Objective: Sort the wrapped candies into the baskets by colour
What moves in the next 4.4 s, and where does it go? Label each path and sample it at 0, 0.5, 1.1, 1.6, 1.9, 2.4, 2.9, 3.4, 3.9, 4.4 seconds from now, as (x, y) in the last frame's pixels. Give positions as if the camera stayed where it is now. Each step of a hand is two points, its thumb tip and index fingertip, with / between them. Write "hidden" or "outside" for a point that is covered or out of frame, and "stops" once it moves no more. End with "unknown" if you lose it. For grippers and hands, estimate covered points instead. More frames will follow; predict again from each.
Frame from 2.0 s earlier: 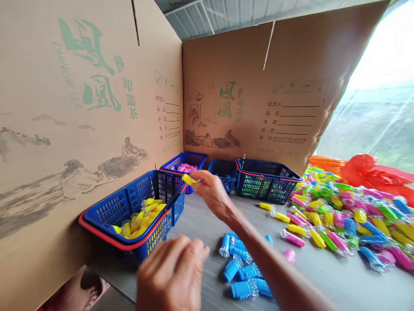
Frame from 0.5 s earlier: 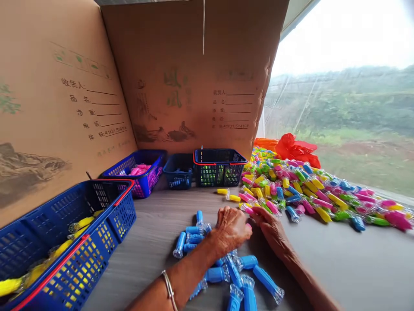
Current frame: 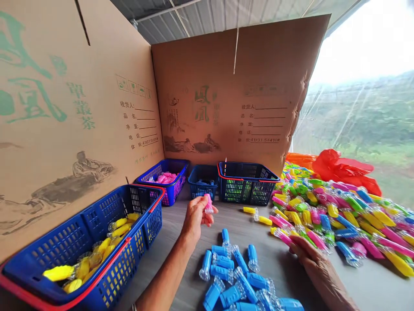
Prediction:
pink wrapped candy: (285, 238) (269, 232) hidden hidden hidden hidden hidden hidden hidden hidden
blue wrapped candy: (225, 237) (225, 237) (225, 237) (225, 246) (203, 215) (204, 213) (212, 177) hidden hidden hidden
blue wrapped candy: (252, 256) (252, 256) (252, 256) (255, 257) (227, 202) hidden hidden hidden hidden hidden
blue wrapped candy: (239, 259) (239, 259) (239, 259) (239, 259) (239, 259) (239, 259) (239, 259) (249, 258) (206, 174) hidden
blue wrapped candy: (290, 304) (290, 304) (290, 304) (290, 304) (290, 304) (290, 304) (290, 304) (290, 304) (285, 298) (261, 232)
left hand: (208, 191)/(210, 199) (192, 186)/(186, 183) (211, 215)/(213, 217) (222, 240)/(231, 239) (210, 214)/(211, 216) (204, 210)/(205, 211) (210, 168)/(204, 166) (240, 259)/(249, 256) (213, 177)/(209, 179) (196, 201)/(196, 204)
right hand: (293, 246)/(286, 239) (260, 228)/(256, 225) (196, 178)/(195, 176) (270, 264)/(247, 252) (230, 208)/(227, 209) (240, 208)/(236, 205) (297, 264)/(293, 258) outside/(292, 306) (299, 310)/(293, 306) (264, 233)/(269, 250)

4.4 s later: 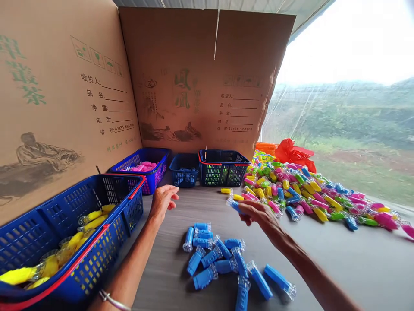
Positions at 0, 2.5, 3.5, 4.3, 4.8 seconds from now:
blue wrapped candy: (278, 279) (188, 152) hidden hidden hidden
yellow wrapped candy: (237, 197) hidden (233, 199) (177, 196) hidden
left hand: (178, 186)/(179, 189) (186, 194)/(187, 196) (224, 198)/(224, 197) unknown
right hand: (238, 204)/(241, 218) (183, 149)/(184, 151) (239, 202)/(232, 202) (180, 196)/(172, 196) (195, 187)/(188, 184)

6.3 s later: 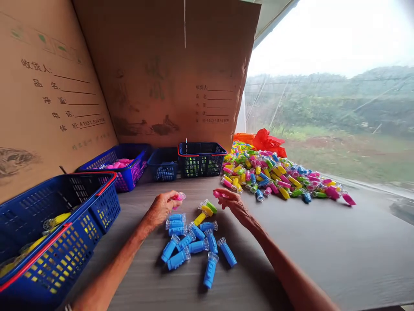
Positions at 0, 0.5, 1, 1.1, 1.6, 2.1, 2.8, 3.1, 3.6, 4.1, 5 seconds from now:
pink wrapped candy: (179, 198) (164, 199) (157, 199) (155, 196) (147, 189) hidden hidden hidden hidden hidden hidden
pink wrapped candy: (218, 194) (190, 188) (98, 159) (109, 145) hidden hidden hidden hidden hidden hidden hidden
green wrapped candy: (212, 207) (212, 207) (212, 207) (212, 207) (212, 207) (209, 204) (204, 141) hidden hidden hidden hidden
yellow wrapped candy: (199, 219) (199, 219) (199, 219) (199, 219) (199, 219) (199, 219) (201, 217) (194, 206) (183, 196) stops
yellow wrapped candy: (206, 210) (206, 210) (206, 210) (206, 210) (206, 210) (206, 210) (206, 210) (206, 210) (205, 206) (211, 194) (211, 195)
left hand: (181, 202)/(182, 202) (164, 198)/(168, 196) (156, 194)/(161, 195) (155, 193)/(160, 194) (153, 188)/(155, 188) (137, 144)/(135, 143) (201, 220)/(200, 222) (195, 207)/(197, 212) (183, 195)/(188, 196) stops
right hand: (216, 198)/(213, 193) (188, 190)/(186, 189) (89, 165)/(90, 163) (97, 156)/(101, 151) (202, 179)/(200, 178) (215, 208)/(209, 199) (207, 145)/(209, 140) (207, 182)/(208, 183) (205, 206)/(206, 208) (212, 194)/(206, 193) (210, 196)/(205, 193)

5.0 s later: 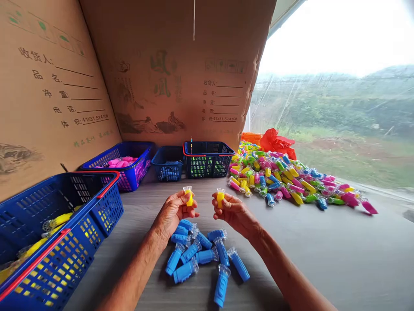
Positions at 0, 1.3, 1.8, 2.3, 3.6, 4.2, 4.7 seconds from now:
yellow wrapped candy: (188, 197) hidden (158, 184) (90, 182) hidden hidden hidden
blue wrapped candy: (186, 225) (186, 225) (186, 225) (186, 225) (187, 200) (166, 194) (169, 197)
right hand: (220, 200)/(214, 195) (74, 192)/(73, 189) (221, 202)/(222, 202) (233, 210)/(231, 208) unknown

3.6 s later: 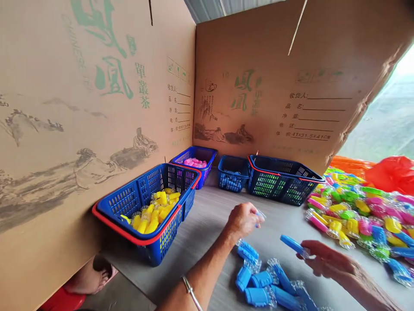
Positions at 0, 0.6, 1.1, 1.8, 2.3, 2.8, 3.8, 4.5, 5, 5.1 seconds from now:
blue wrapped candy: (259, 215) (234, 201) (235, 206) (235, 205) (235, 189) hidden hidden hidden hidden hidden
blue wrapped candy: (249, 250) (249, 250) (249, 250) (249, 250) (249, 250) (249, 250) (244, 227) hidden hidden hidden
blue wrapped candy: (311, 301) (311, 301) (311, 301) (311, 301) (311, 301) (311, 301) (311, 301) (314, 298) (301, 245) (279, 203)
blue wrapped candy: (246, 257) (246, 257) (246, 257) (246, 257) (246, 257) (246, 257) (246, 257) (246, 257) (248, 243) (246, 234)
left hand: (261, 220)/(259, 219) (233, 193)/(234, 201) (232, 198)/(235, 204) (232, 195)/(236, 204) (238, 186)/(240, 190) (257, 212)/(257, 207) (238, 222)/(237, 225) (247, 210)/(247, 207) (242, 243)/(242, 244) (240, 235)/(239, 239)

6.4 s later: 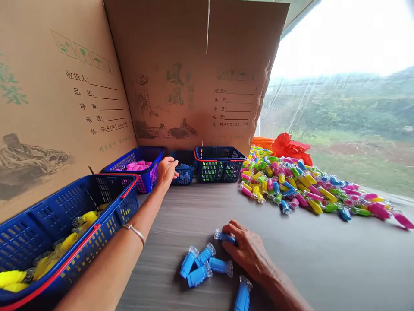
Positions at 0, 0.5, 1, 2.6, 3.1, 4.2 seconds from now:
blue wrapped candy: (225, 237) (194, 166) hidden hidden hidden hidden
bunch of mixed wrapped candies: hidden (247, 184) (247, 184) (254, 200) (250, 195) (250, 195)
left hand: (179, 160)/(178, 161) (188, 200)/(188, 204) (198, 200)/(198, 200) (209, 212)/(204, 197) (209, 214)/(205, 197) (210, 217)/(206, 198)
right hand: (227, 240)/(222, 237) (194, 174)/(196, 173) unknown

